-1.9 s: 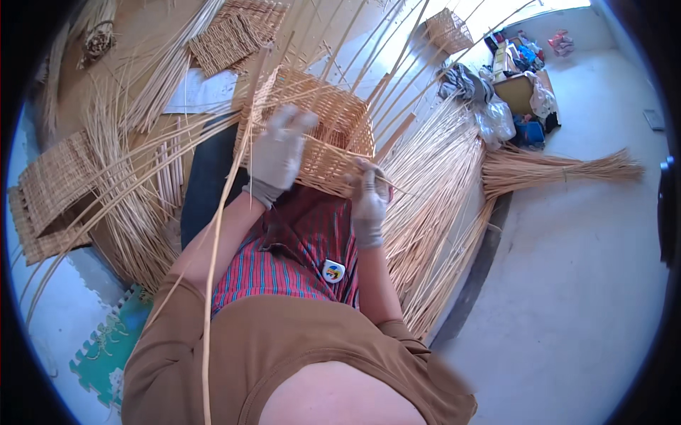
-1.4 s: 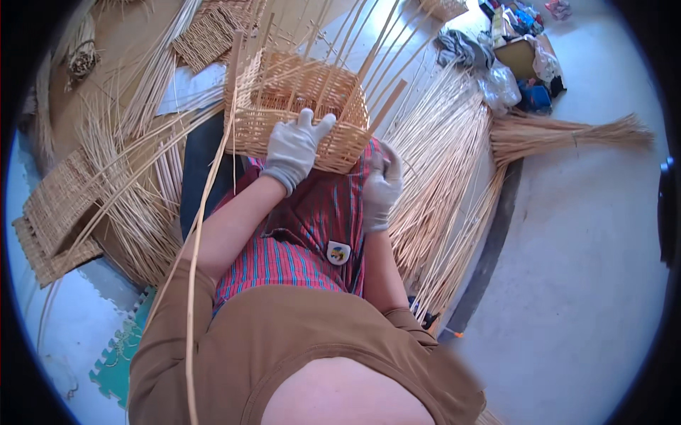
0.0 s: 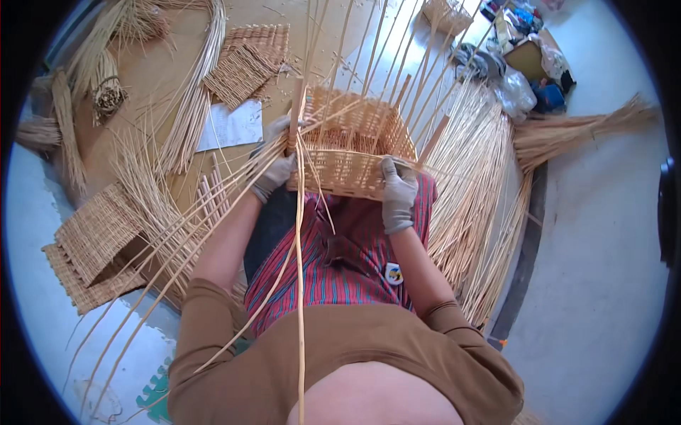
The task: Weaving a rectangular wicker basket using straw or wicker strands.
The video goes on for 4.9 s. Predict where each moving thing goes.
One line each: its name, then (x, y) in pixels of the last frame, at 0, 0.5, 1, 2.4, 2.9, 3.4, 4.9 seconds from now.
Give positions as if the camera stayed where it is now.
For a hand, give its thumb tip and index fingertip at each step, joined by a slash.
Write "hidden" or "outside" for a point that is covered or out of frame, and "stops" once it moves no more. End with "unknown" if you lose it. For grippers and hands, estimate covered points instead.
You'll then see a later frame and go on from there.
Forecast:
left hand: (310, 150)/(297, 120) (305, 142)/(286, 118) (319, 171)/(316, 154) (273, 164)/(262, 154) (259, 169)/(266, 163) (313, 173)/(303, 150) (356, 163)/(382, 145)
right hand: (386, 157)/(386, 154) (365, 173)/(369, 149) (324, 149)/(329, 121) (260, 233)/(240, 217) (357, 141)/(359, 125) (393, 143)/(398, 141) (415, 169)/(429, 147)

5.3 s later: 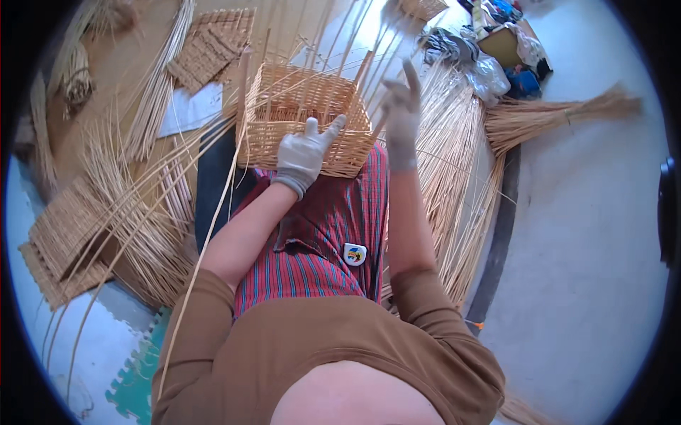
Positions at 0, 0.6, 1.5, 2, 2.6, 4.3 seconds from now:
left hand: (311, 140)/(342, 118) (230, 147)/(225, 136) (265, 125)/(258, 106) (256, 121)/(240, 103) (309, 114)/(296, 124) (370, 139)/(377, 114)
right hand: (382, 96)/(399, 73) (290, 162)/(291, 142) (335, 100)/(335, 92) (362, 126)/(372, 110) (337, 74)/(347, 43) (381, 126)/(390, 105)

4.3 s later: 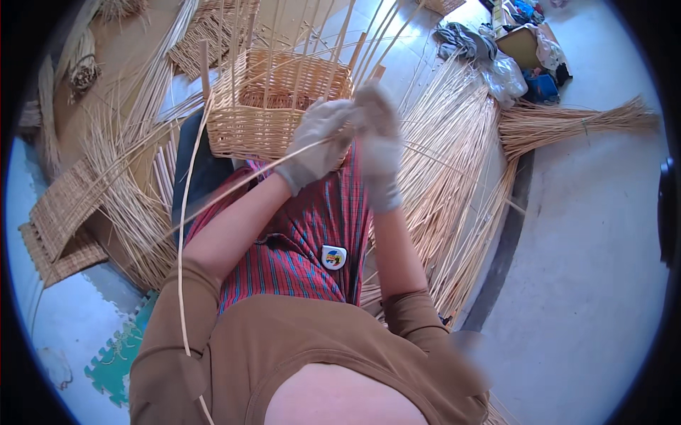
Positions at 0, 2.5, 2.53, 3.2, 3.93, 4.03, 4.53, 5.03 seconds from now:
left hand: (350, 130)/(357, 103) (227, 135)/(226, 114) (234, 137)/(235, 111) (302, 142)/(307, 102) (212, 134)/(210, 123) (210, 138)/(212, 123) (233, 122)/(231, 101) (239, 106)/(234, 93)
right hand: (359, 116)/(370, 92) (330, 106)/(320, 104) (330, 107)/(320, 106) (347, 86)/(352, 71) (218, 170)/(212, 153) (190, 185)/(185, 165) (301, 142)/(296, 136) (318, 104)/(326, 88)

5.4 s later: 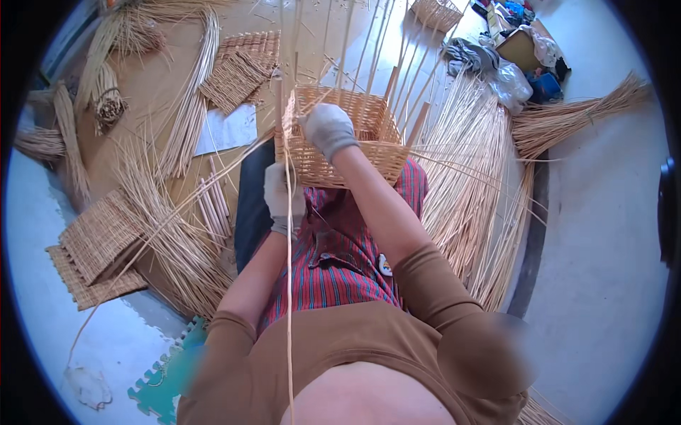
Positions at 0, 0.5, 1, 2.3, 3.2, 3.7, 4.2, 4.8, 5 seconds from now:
unfinished rectangular wicker basket: (343, 138) (337, 139) (332, 138) (341, 140) (329, 137) (335, 138) stops
left hand: (292, 169)/(290, 161) (336, 135)/(330, 144) (362, 158)/(386, 135) (279, 160)/(271, 140) (345, 154)/(359, 122) (338, 155)/(341, 140) (266, 175)/(274, 169) (264, 163)/(266, 159) (267, 147)/(262, 144)
right hand: (304, 120)/(313, 123) (361, 102)/(382, 79) (419, 99)/(439, 78) (326, 115)/(326, 101) (393, 126)/(399, 113) (384, 151)/(398, 126) (258, 195)/(245, 169) (253, 204)/(241, 173) (256, 202)/(249, 178)

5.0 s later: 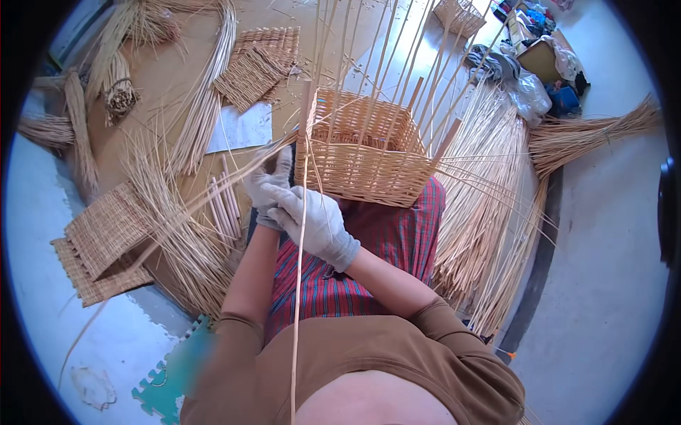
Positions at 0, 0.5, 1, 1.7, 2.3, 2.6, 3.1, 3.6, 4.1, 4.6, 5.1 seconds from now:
left hand: (287, 153)/(281, 149) (292, 169)/(290, 165) (304, 159)/(312, 136) (305, 154)/(294, 146) (366, 142)/(362, 130) (390, 164)/(413, 145) (404, 161)/(408, 152) (437, 149)/(438, 122) (298, 153)/(288, 139) (335, 178)/(340, 135) (343, 164)/(351, 132)
right hand: (274, 214)/(268, 189) (275, 214)/(270, 191) (331, 215)/(325, 200) (412, 155)/(410, 150) (433, 138)/(449, 124) (458, 114)/(481, 96) (429, 155)/(443, 131) (419, 137)/(427, 141) (288, 221)/(273, 201) (380, 127)/(377, 115) (417, 139)/(423, 127)

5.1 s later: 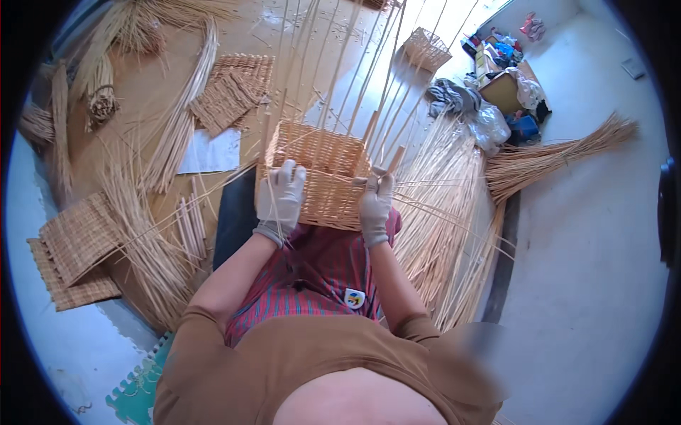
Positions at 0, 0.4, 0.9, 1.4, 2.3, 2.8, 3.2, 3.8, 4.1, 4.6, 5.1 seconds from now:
left hand: (302, 192)/(310, 164) (332, 197)/(347, 174) (259, 180)/(252, 179) (278, 173)/(276, 159) (313, 196)/(323, 166) (343, 204)/(354, 187) (261, 189)/(255, 162) (265, 191)/(260, 167) (293, 200)/(296, 161) (322, 194)/(337, 165) (305, 187)/(302, 178)
right hand: (370, 171)/(376, 160) (397, 191)/(400, 179) (279, 219)/(275, 202) (323, 186)/(324, 173) (366, 143)/(386, 119) (358, 122)/(377, 104) (285, 118)/(306, 117) (336, 160)/(321, 155) (351, 164)/(347, 159) (382, 173)/(382, 163) (426, 218)/(434, 205)

